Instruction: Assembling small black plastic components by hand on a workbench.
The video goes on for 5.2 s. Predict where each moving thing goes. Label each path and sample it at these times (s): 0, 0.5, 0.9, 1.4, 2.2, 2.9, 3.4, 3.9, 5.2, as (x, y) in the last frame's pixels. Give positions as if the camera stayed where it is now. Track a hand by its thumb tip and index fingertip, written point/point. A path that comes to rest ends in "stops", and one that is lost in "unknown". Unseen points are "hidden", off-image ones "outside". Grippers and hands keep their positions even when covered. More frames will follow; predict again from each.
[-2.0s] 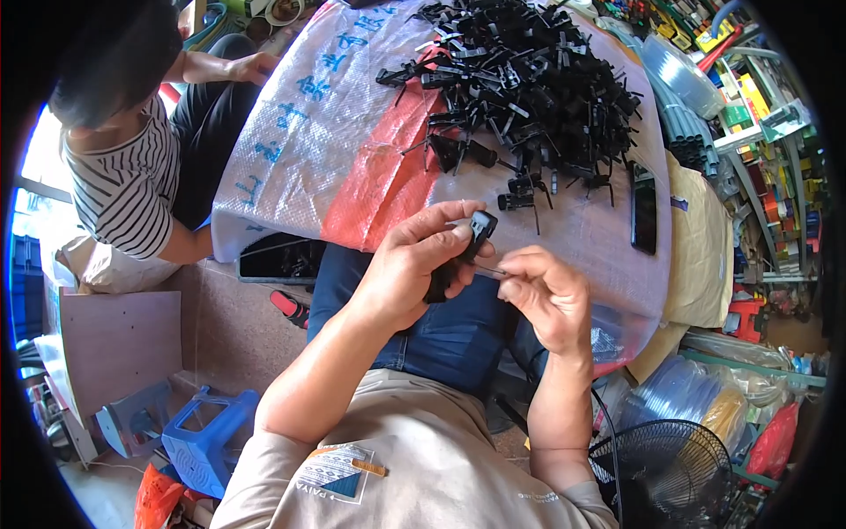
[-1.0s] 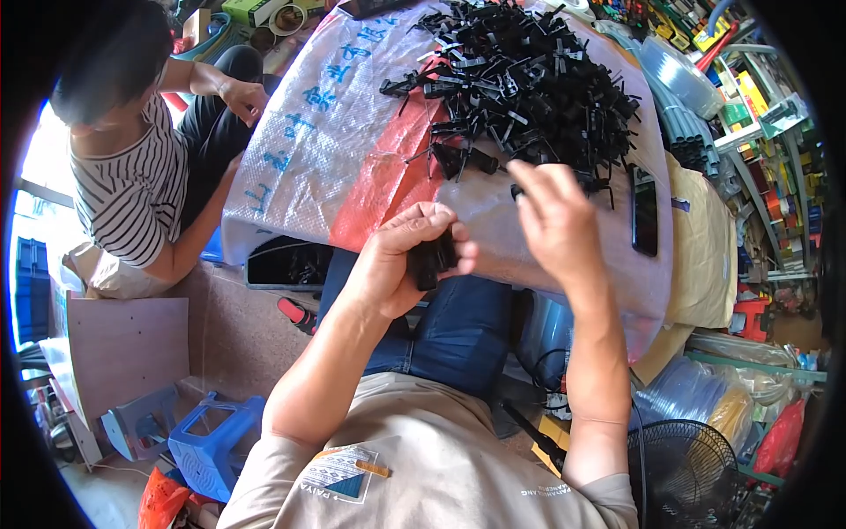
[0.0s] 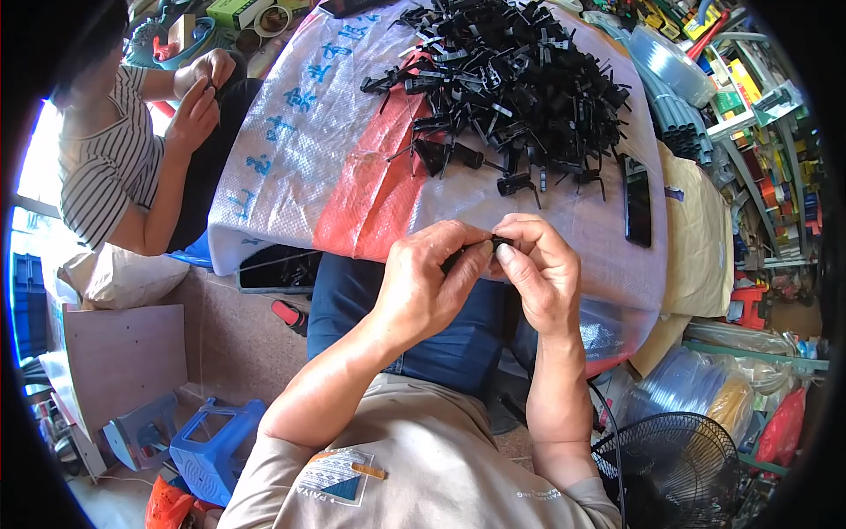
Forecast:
handful of black plastic parts: (451, 262) (450, 271) (454, 282) (450, 262) (405, 290) (416, 288) (423, 282) (420, 285) (300, 323)
black plastic part with stems: (500, 245) (499, 251) (495, 265) (482, 246) hidden hidden hidden hidden hidden
black plastic part with stems: (514, 184) (514, 184) (514, 184) (514, 184) (522, 235) (464, 270) (465, 263) (469, 274) hidden
left hand: (482, 254)/(482, 241) (485, 260)/(480, 252) (489, 285)/(490, 259) (477, 269)/(476, 248) (404, 233)/(421, 247) (463, 304)/(449, 254) (459, 275)/(455, 258) (455, 278)/(449, 275) (293, 300)/(297, 292)
right hand: (505, 254)/(502, 235) (510, 263)/(501, 243) (502, 276)/(500, 268) (497, 259)/(493, 253) (532, 244)/(535, 224) (495, 251)/(471, 246) (478, 269)/(470, 253) (484, 282)/(471, 269) (501, 181)/(498, 173)

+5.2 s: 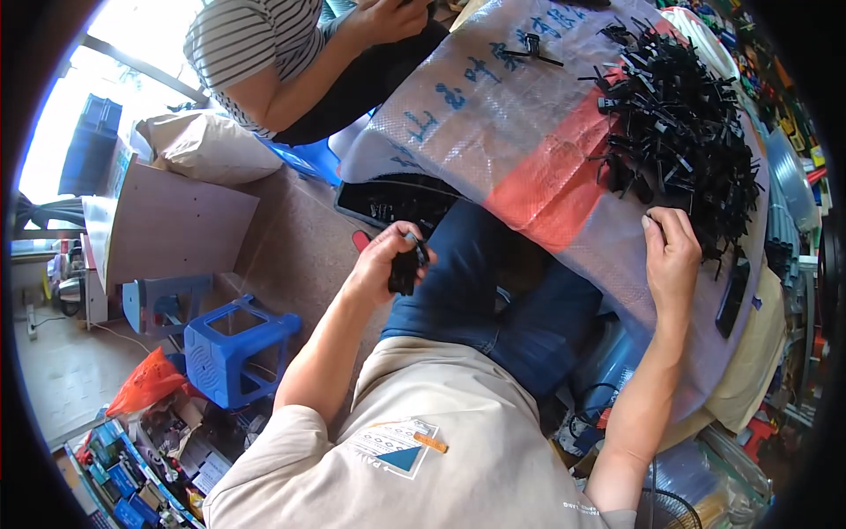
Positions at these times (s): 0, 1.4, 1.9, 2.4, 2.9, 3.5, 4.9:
handful of black plastic parts: (406, 266) (588, 301) (613, 234) (606, 273) (581, 257) (574, 206) (626, 260)
black plastic part with stems: (653, 212) (613, 297) (621, 230) (623, 272) (609, 254) hidden hidden
black plastic part with stems: (641, 186) (641, 186) (641, 186) (641, 186) (641, 186) (664, 225) (655, 258)
left hand: (409, 240)/(416, 234) (602, 317)/(615, 291) (614, 228)/(620, 221) (622, 290)/(625, 262) (601, 259)/(609, 249) (609, 220)/(613, 202) (647, 268)/(644, 259)
right hand: (654, 221)/(654, 212) (619, 315)/(620, 310) (619, 289)/(628, 274) (634, 275)/(635, 270) (613, 267)/(612, 254) (680, 229)/(665, 225) (655, 268)/(655, 250)

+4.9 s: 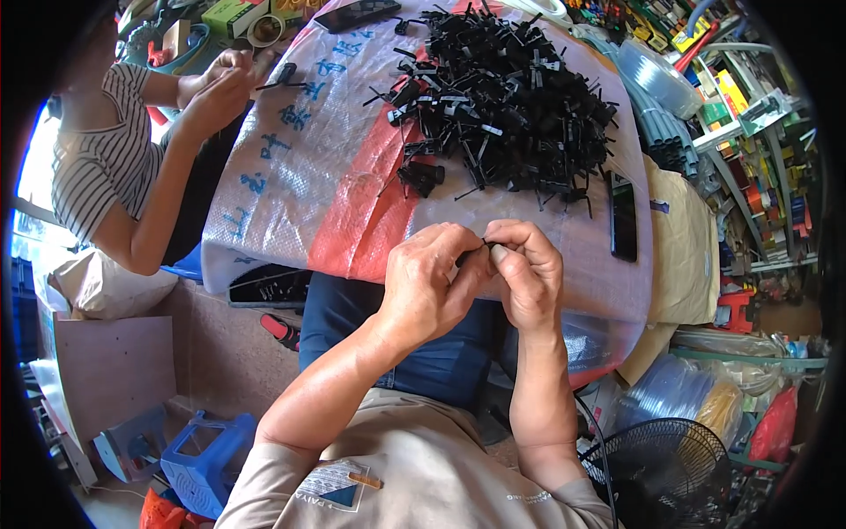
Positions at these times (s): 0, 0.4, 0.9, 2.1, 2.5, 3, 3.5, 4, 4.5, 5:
handful of black plastic parts: (459, 262) (441, 268) (364, 235) (455, 229) (444, 225) (432, 221) (421, 217) (439, 236) (442, 243) (456, 265)
black plastic part with stems: (422, 177) (422, 177) (421, 179) (487, 218) (504, 217) (502, 231) hidden hidden hidden hidden
black plastic part with stems: hidden hidden hidden hidden hidden hidden (478, 186) (481, 194) (483, 201) (509, 220)
left hand: (485, 258)/(477, 252) (468, 272)/(465, 243) (354, 212)/(379, 197) (480, 224)/(481, 218) (491, 207)/(494, 208) (495, 248)/(496, 213) (423, 165)/(426, 176) (466, 195)/(462, 193) (471, 201)/(471, 191) (501, 228)/(503, 229)
right hand: (500, 252)/(493, 234) (487, 261)/(484, 260) (426, 199)/(433, 180) (494, 220)/(488, 209) (510, 225)/(507, 217) (508, 241)/(507, 239) (485, 198)/(483, 187) (485, 217)/(485, 210) (482, 227)/(480, 216) (520, 220)/(518, 208)

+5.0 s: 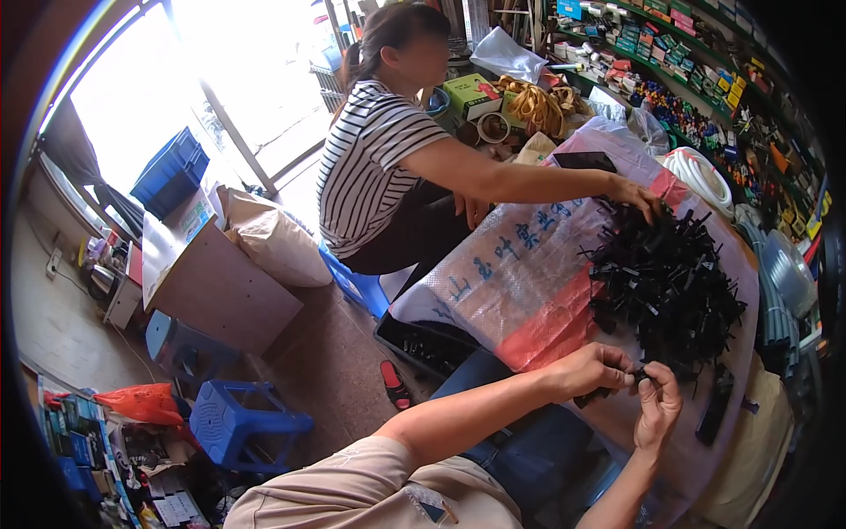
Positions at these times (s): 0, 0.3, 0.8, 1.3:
black plastic part with stems: (638, 376) (634, 367) (640, 374) (637, 359)
left hand: (632, 379)/(632, 381) (627, 376)/(636, 351) (632, 381)/(635, 373) (631, 359)/(637, 351)

